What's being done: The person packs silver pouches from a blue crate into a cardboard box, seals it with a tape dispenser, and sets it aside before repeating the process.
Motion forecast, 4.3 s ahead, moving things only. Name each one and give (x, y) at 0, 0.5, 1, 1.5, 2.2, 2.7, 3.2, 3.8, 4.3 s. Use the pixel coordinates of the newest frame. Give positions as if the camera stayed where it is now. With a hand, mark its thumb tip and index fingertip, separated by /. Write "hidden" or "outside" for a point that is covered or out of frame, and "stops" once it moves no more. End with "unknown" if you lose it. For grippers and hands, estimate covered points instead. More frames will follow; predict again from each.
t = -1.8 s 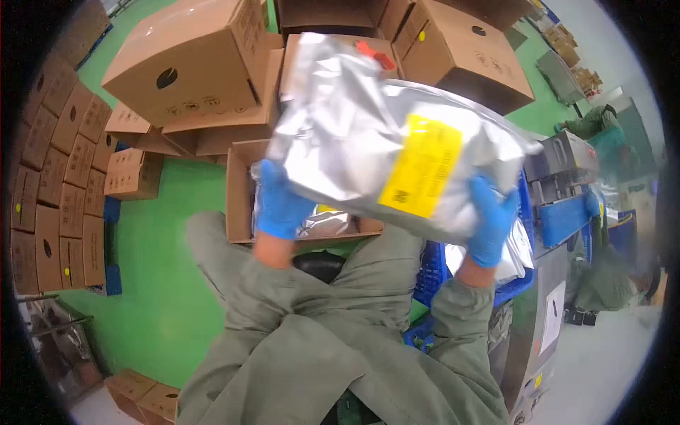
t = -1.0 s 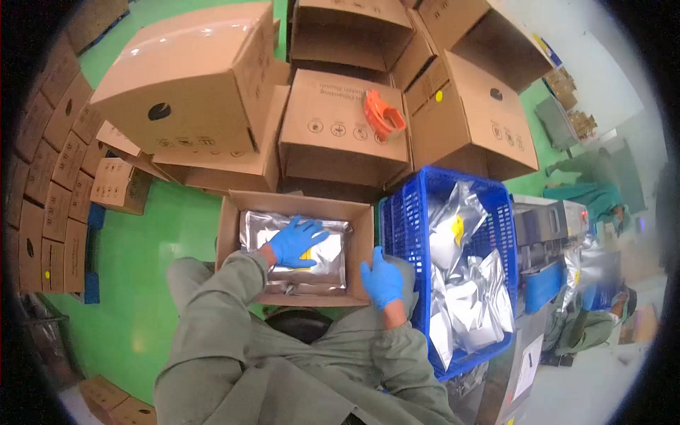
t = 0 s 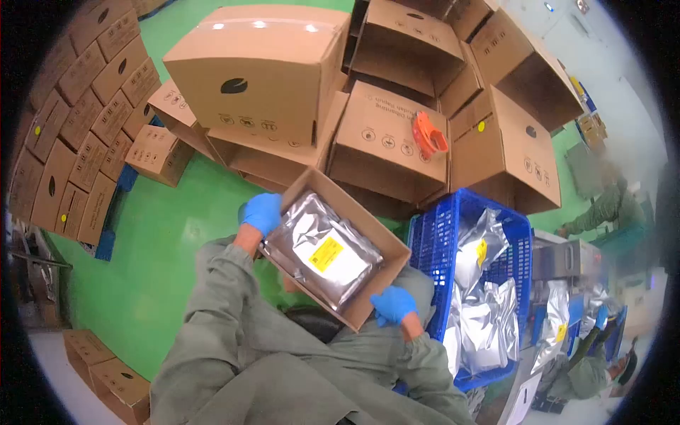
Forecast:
cardboard box with leaf logo: (331, 248) (318, 227) (314, 224) (311, 233) (297, 234) (294, 235) (293, 235) (305, 245) (300, 238)
orange tape dispenser: (428, 135) (428, 135) (428, 135) (428, 135) (417, 129) (308, 266) (311, 274) (289, 214) (306, 258)
left hand: (278, 210)/(275, 207) (305, 176)/(301, 171) (310, 260)/(310, 209) (272, 181)/(263, 168) (287, 186)/(275, 171) (292, 188)/(281, 169) (302, 234)/(305, 246) (284, 191)/(272, 190) (299, 237)/(298, 204)
right hand: (373, 298)/(380, 313) (309, 262)/(312, 284) (378, 222)/(372, 213) (320, 240)/(323, 216) (408, 137)/(429, 117) (302, 286)/(320, 251) (306, 293)/(325, 256) (281, 227)/(290, 197) (304, 273)/(308, 240)

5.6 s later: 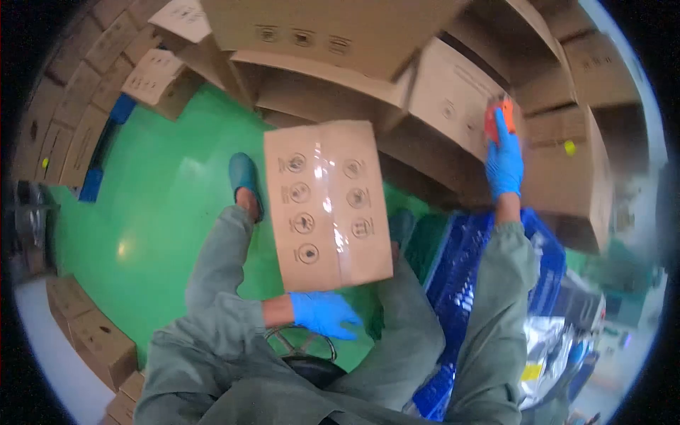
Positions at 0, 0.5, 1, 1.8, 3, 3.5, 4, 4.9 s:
cardboard box with leaf logo: (327, 205) (327, 214) (162, 150) (134, 132) stops
cardboard box with leaf logo: (329, 30) (329, 30) (329, 30) outside (360, 203) (364, 215) (362, 211) (394, 238)
silver pouch with yellow label: (540, 359) (540, 359) (540, 359) (540, 359) (540, 359) (521, 346) (506, 333) (569, 295)
left hand: (343, 322)/(342, 312) (247, 159)/(265, 158) (96, 157)/(115, 146) outside (257, 177)/(277, 174) (274, 213)/(283, 185) (265, 210)/(281, 176) (496, 314)/(505, 293)
right hand: (497, 144)/(502, 118) (394, 246)/(375, 234) (208, 127)/(196, 126) (477, 243)/(470, 218) (470, 280)/(450, 269) (538, 386)/(538, 387) (524, 377)/(527, 373) (553, 371)/(561, 374)

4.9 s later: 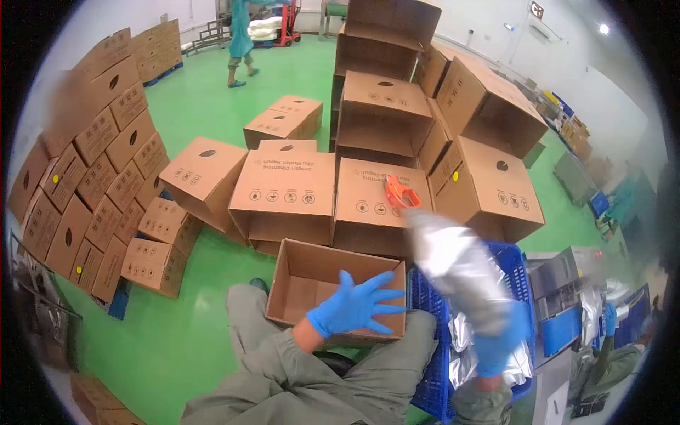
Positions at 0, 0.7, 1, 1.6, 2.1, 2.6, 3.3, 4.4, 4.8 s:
cardboard box with leaf logo: (338, 291) (338, 291) (338, 291) (341, 293) (319, 286) (319, 286) (340, 296) (333, 298) (331, 297)
silver pouch with yellow label: (462, 271) (331, 270) (316, 292) (316, 298) (316, 298) (316, 298) (316, 298) hidden hidden
silver pouch with yellow label: hidden (478, 323) (478, 323) (479, 324) (384, 293) (391, 237) (357, 306) stops
silver pouch with yellow label: hidden hidden hidden hidden (481, 342) (481, 342) (485, 335) (308, 298) (304, 292)
left hand: (364, 290)/(393, 288) (308, 283)/(298, 270) (316, 314)/(309, 292) (318, 336)/(321, 326) (328, 287)/(366, 292) (338, 267)/(336, 238) (338, 320)/(335, 317) (301, 309)/(291, 286) (299, 318)/(300, 312)
right hand: (479, 321)/(484, 318) (330, 308)/(339, 297) (377, 313)/(386, 298) (505, 317)/(510, 328) (417, 353)/(401, 345) (368, 286)/(386, 265) (479, 351)/(504, 345) (329, 320)/(338, 309) (478, 296)/(481, 300)

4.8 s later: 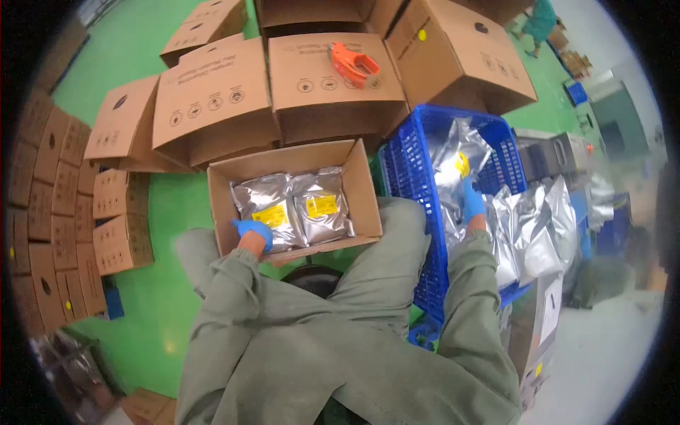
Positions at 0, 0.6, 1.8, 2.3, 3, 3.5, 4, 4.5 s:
silver pouch with yellow label: (459, 161) (454, 99) (318, 194) (324, 198) (324, 198) hidden hidden hidden
silver pouch with yellow label: hidden hidden (560, 219) (555, 224) (526, 225) (322, 201) (270, 186) (286, 206)
left hand: (268, 238)/(268, 230) (376, 181)/(354, 119) (323, 222)/(326, 203) (325, 231)/(321, 214) (308, 231)/(305, 214) (271, 188)/(314, 180) (269, 199)/(281, 176) (259, 284)/(259, 264)
right hand: (466, 177)/(469, 181) (463, 171)/(475, 167) (533, 232)/(550, 233) (553, 247)/(553, 249) (530, 248)/(536, 247) (388, 286)/(380, 265) (322, 171)/(331, 128) (308, 195)/(300, 160)

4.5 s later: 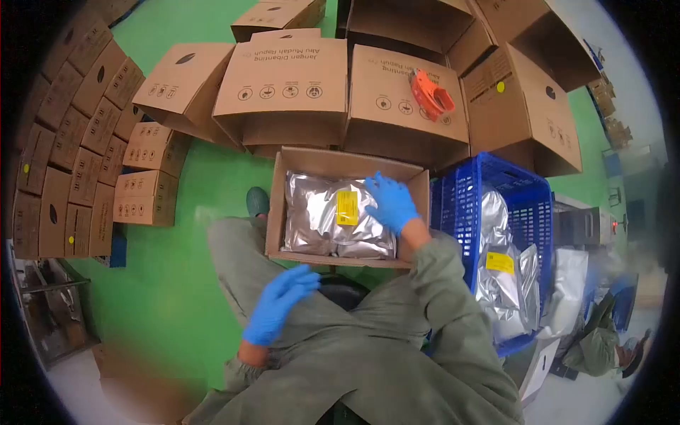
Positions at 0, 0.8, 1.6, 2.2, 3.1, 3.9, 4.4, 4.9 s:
cardboard box with leaf logo: (348, 208) (341, 196) (323, 209) (328, 196) (330, 199) (331, 206) (329, 199) (328, 194)
orange tape dispenser: (431, 95) (431, 95) (431, 95) (431, 95) (361, 228) (311, 174) (312, 172) (368, 254)
silver pouch with yellow label: (340, 215) (334, 195) (334, 195) hidden hidden hidden hidden hidden
left hand: (304, 285)/(305, 265) (285, 149)/(283, 144) (329, 225)/(318, 198) (325, 180)/(324, 157) (344, 198)/(343, 203) (292, 142)/(285, 145) (312, 142)/(297, 154) (343, 261)/(356, 224)
right hand: (364, 210)/(365, 174) (360, 253)/(365, 246) (364, 190)/(370, 171) (422, 123)/(436, 103) (361, 248)/(374, 209) (310, 183)/(313, 148) (311, 185)/(317, 154) (370, 273)/(375, 238)

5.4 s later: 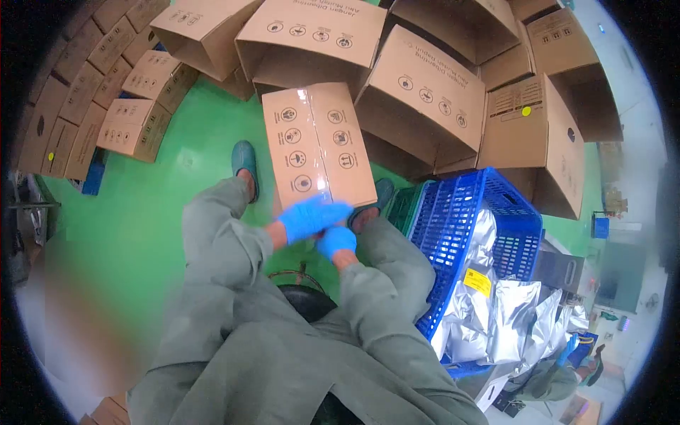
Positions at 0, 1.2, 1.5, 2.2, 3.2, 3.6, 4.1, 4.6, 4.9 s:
cardboard box with leaf logo: (319, 151) (293, 158) (167, 111) (118, 105) stops
cardboard box with printed text: (310, 40) (310, 40) (310, 40) (308, 28) (369, 208) (409, 200) (409, 200) (409, 200) (425, 181)
silver pouch with yellow label: hidden hidden hidden hidden (522, 332) (531, 244) (346, 136) (319, 163) (323, 172)
left hand: (328, 226)/(340, 204) (214, 152)/(232, 146) (104, 121)/(114, 112) (279, 14)/(281, 12) (353, 259)/(351, 253) (349, 244)/(353, 229) (309, 137)/(331, 126) (299, 181)/(296, 154) (300, 206)/(299, 193)
right hand: (319, 237)/(326, 224) (340, 143)/(324, 140) (213, 79)/(199, 84) (384, 178)/(375, 173) (517, 350)/(521, 354) (571, 288)/(597, 266) (380, 173)/(417, 147) (311, 208)/(319, 198) (488, 253)/(519, 237)

